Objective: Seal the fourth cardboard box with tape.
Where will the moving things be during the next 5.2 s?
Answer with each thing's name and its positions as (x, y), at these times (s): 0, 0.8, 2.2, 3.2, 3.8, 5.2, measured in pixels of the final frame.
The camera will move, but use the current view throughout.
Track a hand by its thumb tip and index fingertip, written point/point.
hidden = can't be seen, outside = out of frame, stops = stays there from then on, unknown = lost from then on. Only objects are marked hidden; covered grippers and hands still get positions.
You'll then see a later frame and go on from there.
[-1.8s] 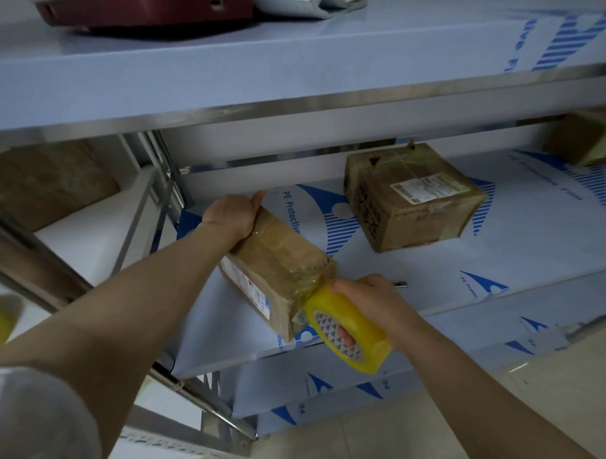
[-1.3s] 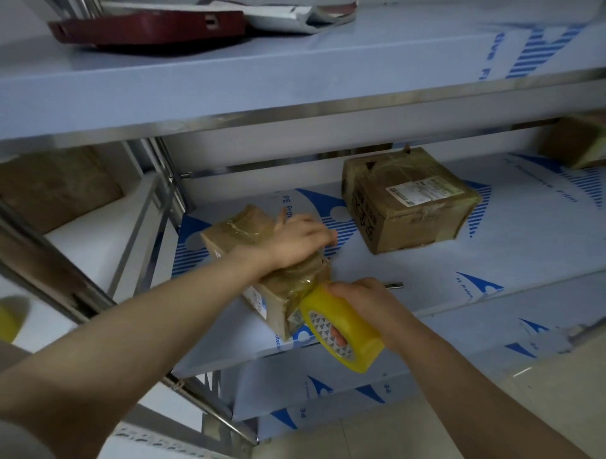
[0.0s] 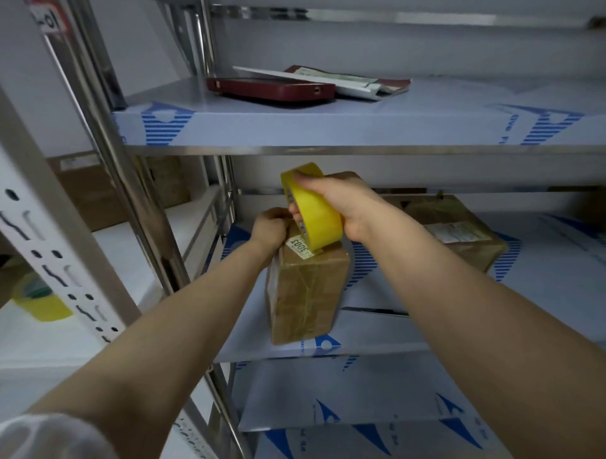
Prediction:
yellow tape roll: (312, 205) (345, 304) (347, 313) (327, 227) (271, 215) (343, 343)
left hand: (286, 223)/(295, 219) (284, 227)/(300, 216) (356, 220)/(325, 211) (284, 224)/(292, 226) (250, 233)/(263, 240) (316, 226)/(288, 235)
right hand: (284, 173)/(288, 197) (336, 264)/(338, 290) (336, 279)/(331, 300) (333, 191)/(308, 192) (270, 193)/(275, 207) (335, 308)/(356, 338)

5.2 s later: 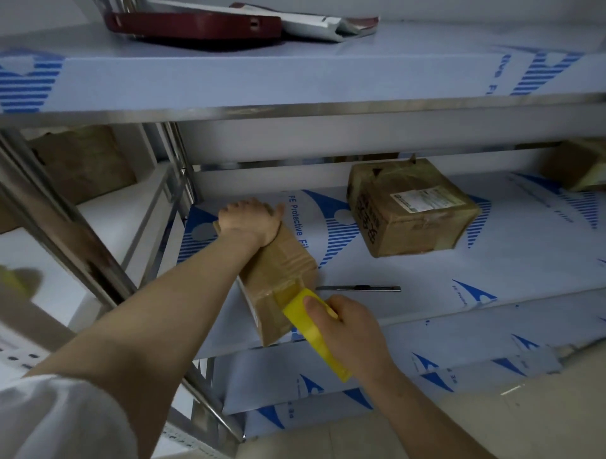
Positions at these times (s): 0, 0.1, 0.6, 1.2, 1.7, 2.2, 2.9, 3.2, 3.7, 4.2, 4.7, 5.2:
small brown cardboard box: (273, 273) (272, 273) (271, 275) (266, 270) (263, 286) (251, 257) (262, 270) (260, 258) (273, 258) (270, 260) (262, 267) (286, 286)
yellow tape roll: (317, 333) (314, 333) (318, 338) (316, 344) (322, 268) (239, 184) (280, 242) (290, 305) (291, 319) (293, 312) (305, 303) (257, 213)
left hand: (282, 203)/(253, 215) (268, 194)/(251, 221) (315, 212)/(272, 199) (260, 211)/(226, 200) (237, 247)/(237, 260) (206, 191)/(220, 190) (233, 200)/(229, 205) (236, 196)/(229, 200) (285, 184)/(261, 196) (320, 203)/(276, 189) (261, 205)/(247, 225) (232, 223)/(246, 222)
right hand: (306, 296)/(331, 327) (306, 297)/(331, 327) (308, 295)/(339, 329) (301, 295)/(325, 324) (335, 277)/(304, 254) (229, 141)/(226, 167) (261, 172)/(260, 208) (264, 260)/(260, 289) (278, 287)/(275, 311) (283, 278)/(280, 306) (297, 305)/(285, 298) (238, 184)/(248, 192)

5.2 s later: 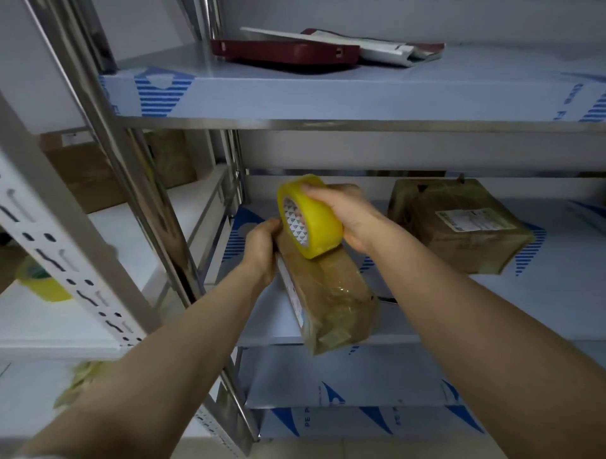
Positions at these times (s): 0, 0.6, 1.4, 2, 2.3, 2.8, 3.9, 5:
small brown cardboard box: (325, 289) (327, 291) (323, 280) (326, 284) (327, 287) (328, 285) (333, 290) (332, 274)
yellow tape roll: (309, 216) (318, 237) (401, 361) (405, 367) (398, 381) (393, 378) (396, 365) (360, 338)
left hand: (281, 223)/(294, 225) (277, 227)/(280, 235) (311, 214)/(296, 217) (312, 226)/(303, 232) (312, 226)/(305, 233) (327, 248)/(314, 234) (369, 227)/(332, 234) (342, 216)/(317, 216)
right hand: (295, 188)/(302, 196) (300, 202)/(305, 227) (383, 319)/(382, 335) (389, 337)/(389, 357) (380, 349)/(395, 377) (376, 342)/(386, 368) (377, 334)/(398, 367) (352, 307)/(360, 336)

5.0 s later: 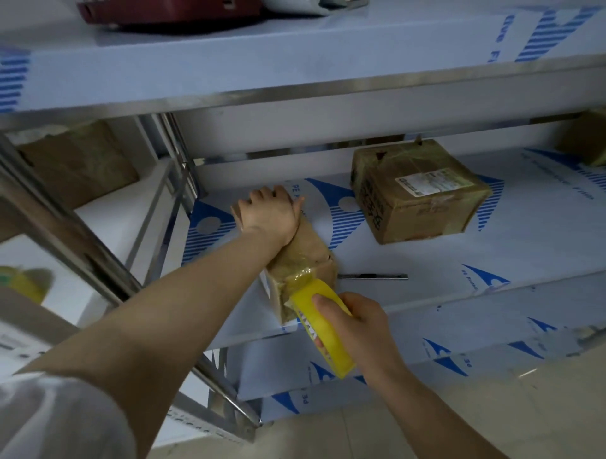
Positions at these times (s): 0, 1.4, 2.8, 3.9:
small brown cardboard box: (295, 260) (250, 238) (254, 234) (260, 247)
yellow tape roll: (324, 326) (268, 307) (256, 331) (261, 334)
left hand: (297, 198)/(273, 201) (246, 239)/(233, 237) (252, 284)/(258, 287) (253, 278)/(252, 288)
right hand: (313, 295)/(323, 325) (265, 284)/(259, 287) (235, 259)/(220, 233) (292, 265)/(295, 276)

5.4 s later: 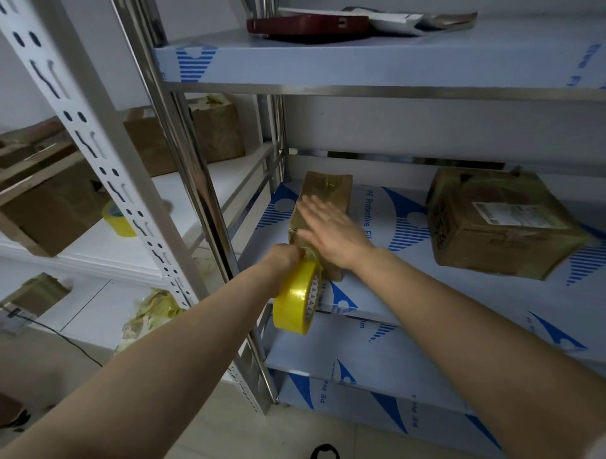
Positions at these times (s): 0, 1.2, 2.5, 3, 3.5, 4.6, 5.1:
small brown cardboard box: (322, 216) (322, 220) (322, 220) (322, 220) (322, 220) (322, 220) (336, 214)
yellow tape roll: (298, 295) (290, 296) (305, 257) (385, 228) (407, 233) (386, 261) (374, 261)
left hand: (305, 252)/(305, 259) (301, 258)/(300, 255) (296, 213)/(286, 219) (279, 188)/(263, 194) (268, 208)/(264, 215) (283, 225)/(284, 232) (346, 197)/(312, 188)
right hand: (298, 229)/(298, 199) (317, 235)/(313, 243) (287, 296)/(295, 285) (383, 194)/(386, 217) (370, 196)/(392, 211) (354, 233)/(376, 249) (357, 220)/(364, 237)

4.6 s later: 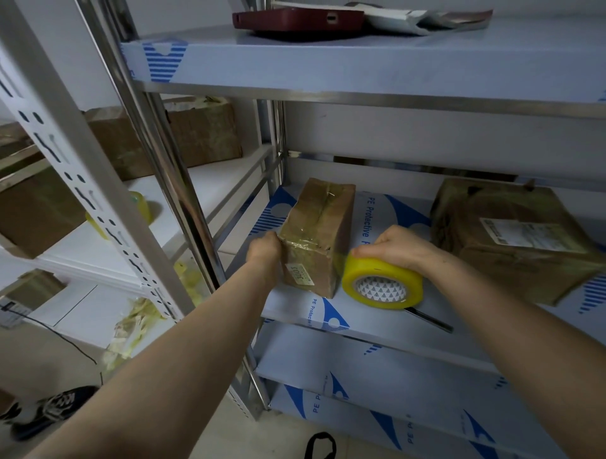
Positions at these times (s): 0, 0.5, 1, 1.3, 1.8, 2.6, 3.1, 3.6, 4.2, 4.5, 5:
small brown cardboard box: (317, 237) (328, 228) (327, 230) (326, 228) (307, 227) (308, 257) (321, 241) (328, 237) (323, 233) (328, 235) (334, 236)
yellow tape roll: (382, 280) (368, 279) (368, 281) (365, 281) (346, 259) (285, 221) (338, 318) (338, 317) (335, 311) (335, 312) (341, 314)
left hand: (273, 236)/(275, 242) (341, 209)/(306, 196) (345, 236)/(323, 198) (349, 232)/(315, 198) (312, 216)/(307, 221) (272, 229)/(271, 232) (276, 219)/(278, 228) (288, 197)/(295, 201) (297, 233)/(311, 228) (282, 208)/(287, 225) (343, 259)/(318, 213)
right hand: (347, 248)/(371, 267) (352, 234)/(360, 252) (361, 237)/(365, 254) (361, 239)/(365, 256) (334, 248)/(331, 244) (281, 189)/(288, 208) (325, 286)/(349, 312) (324, 279)/(352, 302) (316, 269)/(340, 288) (318, 269)/(339, 286) (328, 269)/(341, 289)

